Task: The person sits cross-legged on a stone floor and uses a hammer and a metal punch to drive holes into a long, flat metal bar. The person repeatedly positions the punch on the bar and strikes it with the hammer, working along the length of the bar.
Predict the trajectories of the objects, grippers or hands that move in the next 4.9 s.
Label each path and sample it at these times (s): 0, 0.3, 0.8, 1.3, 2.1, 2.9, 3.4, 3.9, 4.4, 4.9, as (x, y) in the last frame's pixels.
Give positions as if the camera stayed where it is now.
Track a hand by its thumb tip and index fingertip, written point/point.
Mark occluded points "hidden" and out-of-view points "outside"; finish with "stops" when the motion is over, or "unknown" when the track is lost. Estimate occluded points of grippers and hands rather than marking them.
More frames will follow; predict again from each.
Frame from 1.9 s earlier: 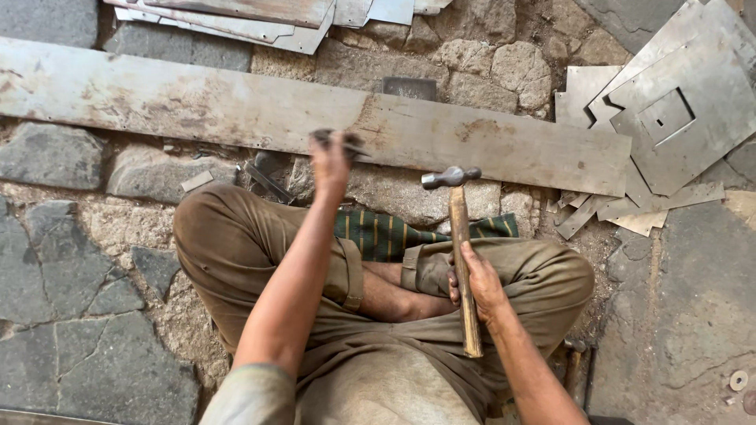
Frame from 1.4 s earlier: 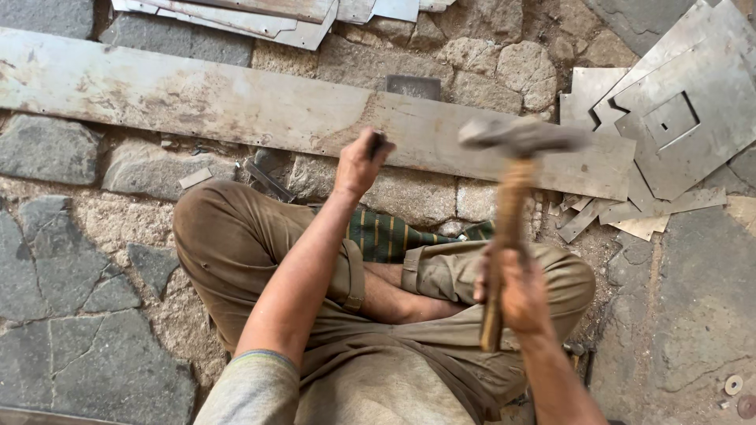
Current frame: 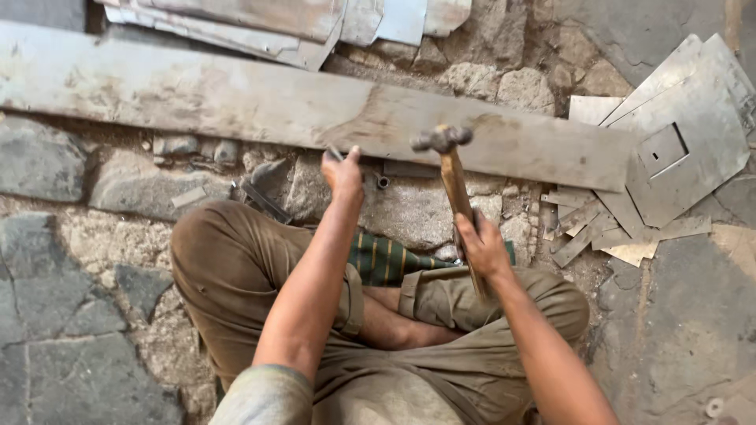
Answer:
ball-peen hammer with wooden handle: (457, 195) (456, 249) (468, 253) (478, 250) (640, 286) (549, 202) (459, 222) (466, 254) (452, 261) (448, 269)
long flat metal bar: (317, 110) (292, 119) (292, 126) (307, 129) (307, 129) (300, 109) (279, 113) (266, 119) (276, 119) (310, 127)
metal punch: (337, 155) (271, 160) (268, 165) (354, 156) (400, 171) (341, 156) (308, 161) (268, 162) (271, 161) (317, 157)
left hand: (353, 145)/(327, 148) (297, 148)/(291, 155) (294, 156)/(286, 164) (347, 147)/(340, 146) (410, 178)/(406, 170) (366, 150)/(351, 148) (328, 152)/(315, 154) (291, 155)/(279, 165) (295, 153)/(286, 165) (333, 163)/(327, 157)
right hand: (460, 218)/(459, 228) (464, 253)/(450, 272) (476, 258)/(459, 278) (486, 261)/(467, 278) (514, 281)/(506, 263) (497, 245)/(490, 231) (468, 237)/(461, 252) (475, 256)/(459, 277) (459, 258)/(447, 279) (458, 225)/(469, 209)

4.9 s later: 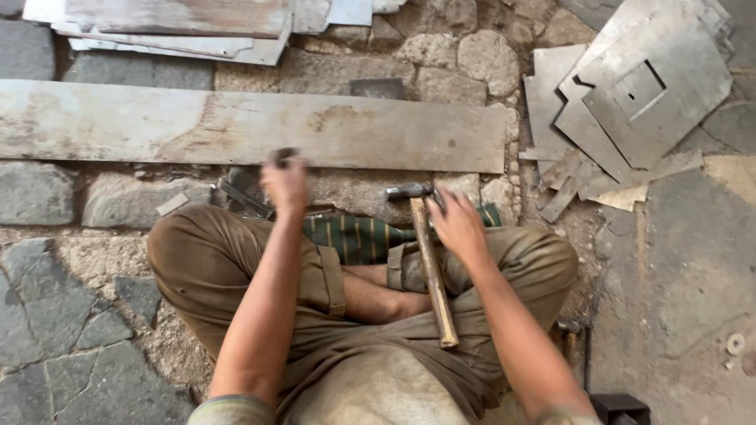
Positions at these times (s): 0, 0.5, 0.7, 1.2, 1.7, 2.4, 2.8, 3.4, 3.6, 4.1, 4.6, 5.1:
ball-peen hammer with wooden handle: (426, 250) (426, 250) (430, 250) (428, 253) (430, 250) (524, 189) (431, 199) (510, 184) (389, 175) (443, 240) (448, 246) (459, 239)
long flat metal bar: (254, 129) (254, 129) (264, 125) (245, 134) (239, 130) (239, 130) (239, 130) (232, 119) (229, 111) (210, 126) (216, 131) (209, 126)
metal punch: (283, 158) (343, 179) (311, 177) (303, 178) (297, 175) (355, 155) (345, 153) (316, 159) (313, 155) (249, 171) (244, 175) (332, 146)
left hand: (299, 161)/(294, 156) (345, 188)/(342, 172) (331, 169)/(329, 173) (322, 168)/(319, 171) (303, 166)/(297, 164) (365, 156)/(358, 150) (355, 150)/(354, 147) (337, 149)/(326, 151) (332, 144)/(321, 145) (274, 156)/(270, 163) (266, 159)/(262, 167) (332, 138)/(328, 139)
right hand: (429, 204)/(440, 187) (421, 186)/(434, 178) (422, 234)/(444, 229) (414, 255)/(433, 245) (424, 248)/(419, 250) (511, 266)/(490, 248) (444, 223)/(443, 231) (471, 236)/(456, 211) (411, 196)/(416, 196) (452, 239)/(440, 261) (457, 243)/(441, 264) (471, 246)/(452, 265)

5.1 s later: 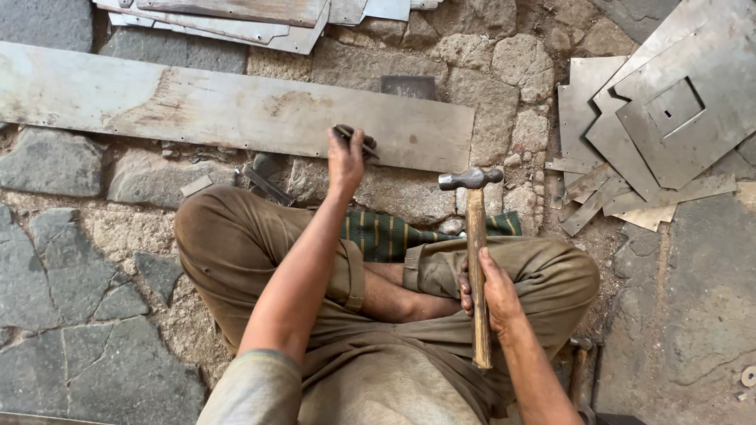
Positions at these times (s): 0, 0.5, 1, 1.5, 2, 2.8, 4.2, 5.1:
ball-peen hammer with wooden handle: (476, 242) (639, 223) (467, 207) (527, 206) (458, 221) (470, 239) (468, 193) (437, 149)
long flat metal bar: (236, 111) (236, 111) (236, 111) (229, 92) (229, 95) (213, 108) (214, 102) (220, 94)
metal punch: (354, 139) (377, 149) (332, 153) (331, 143) (301, 149) (263, 160) (356, 141) (337, 140)
left hand: (355, 131)/(350, 132) (392, 153)/(381, 147) (344, 151)/(338, 148) (354, 133)/(341, 134) (321, 137)/(307, 142) (286, 147)/(277, 155) (367, 144)/(368, 140) (358, 133)/(340, 138)
right hand: (487, 249)/(466, 267) (568, 269)/(541, 248) (472, 231)/(465, 240) (460, 214)/(455, 202) (468, 224)/(455, 246) (478, 238)/(461, 259) (475, 219)/(467, 230) (442, 187)/(446, 191)

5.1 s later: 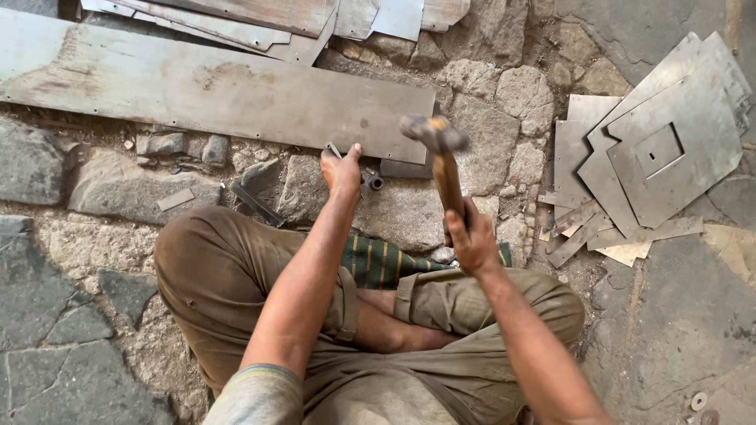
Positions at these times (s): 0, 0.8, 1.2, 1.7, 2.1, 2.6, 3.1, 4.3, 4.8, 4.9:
ball-peen hammer with wooden handle: (446, 177) (464, 302) stops
long flat metal bar: (217, 94) (124, 108) (183, 271) (319, 335) outside outside outside (649, 168) (606, 177) (608, 185)
metal punch: (335, 151) (302, 157) (269, 253) (314, 241) (508, 253) (623, 333) (543, 316) (340, 151) stops
left hand: (359, 147)/(338, 150) (317, 139)/(314, 149) (280, 226)/(288, 225) (299, 206)/(309, 210) (548, 270)/(539, 277) (672, 372)/(647, 365) (578, 326)/(570, 319) (358, 170)/(346, 154) (351, 171)/(333, 155) (351, 172)/(330, 159)
right hand: (447, 214)/(446, 216) (492, 222)/(489, 222) (491, 201)/(486, 189) (474, 249)/(468, 233) (594, 326)/(585, 310) outside outside (512, 184)/(503, 190) (506, 192)/(500, 197) (502, 196)/(497, 203)

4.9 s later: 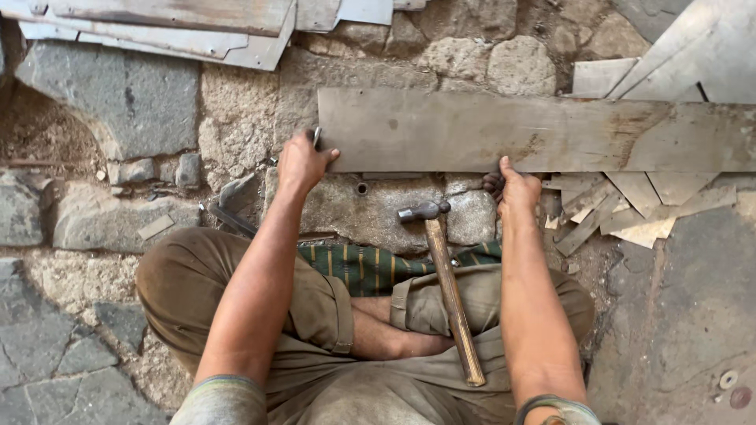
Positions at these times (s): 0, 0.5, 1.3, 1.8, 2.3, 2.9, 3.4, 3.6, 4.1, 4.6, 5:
ball-peen hammer with wooden handle: (445, 275) (454, 257) (493, 255) (468, 244) (452, 243) (472, 262) outside outside outside (667, 337) (571, 225)
long flat metal bar: (535, 133) (564, 100) stops
metal punch: (315, 138) (347, 176) (140, 230) hidden hidden hidden (418, 258) (418, 258) (373, 223) (267, 142) (398, 56)
left hand: (336, 153)/(314, 143) (362, 182)/(345, 173) (193, 203)/(163, 189) (241, 267)/(209, 254) (249, 264)/(244, 237) (298, 274)/(289, 249) (285, 268)/(271, 247) (281, 259)/(266, 241) (258, 237)/(243, 227) (226, 101)/(205, 92) (403, 62)/(393, 57)
right hand: (505, 155)/(501, 164) (452, 223)/(452, 218) (474, 233)/(475, 234) (469, 211)/(471, 206) (457, 209)/(463, 210) (474, 213)/(474, 223) outside outside outside/(746, 402) (611, 353)/(612, 331) (529, 279)/(539, 250)

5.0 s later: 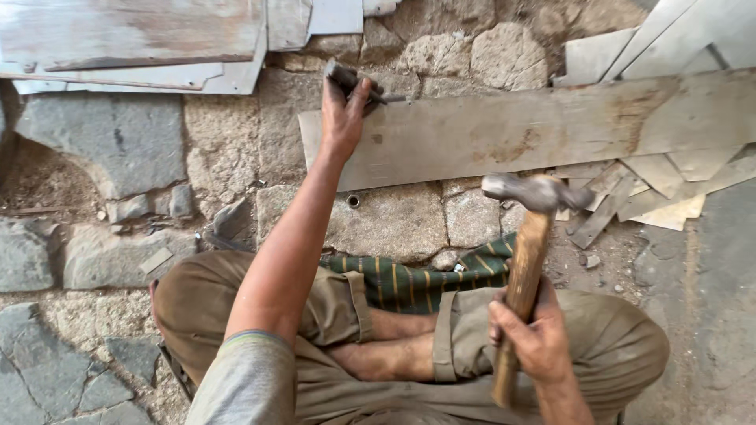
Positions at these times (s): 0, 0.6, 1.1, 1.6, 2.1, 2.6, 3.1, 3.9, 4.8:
ball-peen hammer with wooden handle: (527, 262) (497, 254) (501, 189) (488, 194) (516, 172) (454, 162) (503, 252) (533, 192) (491, 208)
long flat metal bar: (529, 130) (529, 130) (529, 130) (529, 130) (529, 130) (529, 130) (543, 108) (532, 120) (532, 120)
metal punch: (351, 83) (350, 87) (379, 101) (354, 103) (357, 103) (386, 112) (355, 106) (364, 119) (357, 124)
left hand: (361, 83)/(353, 77) (366, 92)/(353, 81) (395, 108)/(378, 95) (367, 103)/(352, 95) (372, 110)/(358, 100) (396, 116)/(384, 99) (367, 110)/(353, 102) (380, 121)/(366, 109) (370, 128)/(360, 120)
right hand: (498, 308)/(510, 274) (481, 287)/(486, 268) (487, 234)/(489, 215) (484, 215)/(480, 205) (509, 223)/(502, 199) (458, 194)/(463, 186) (504, 271)/(494, 260) (523, 249)/(515, 220) (491, 240)/(482, 228)

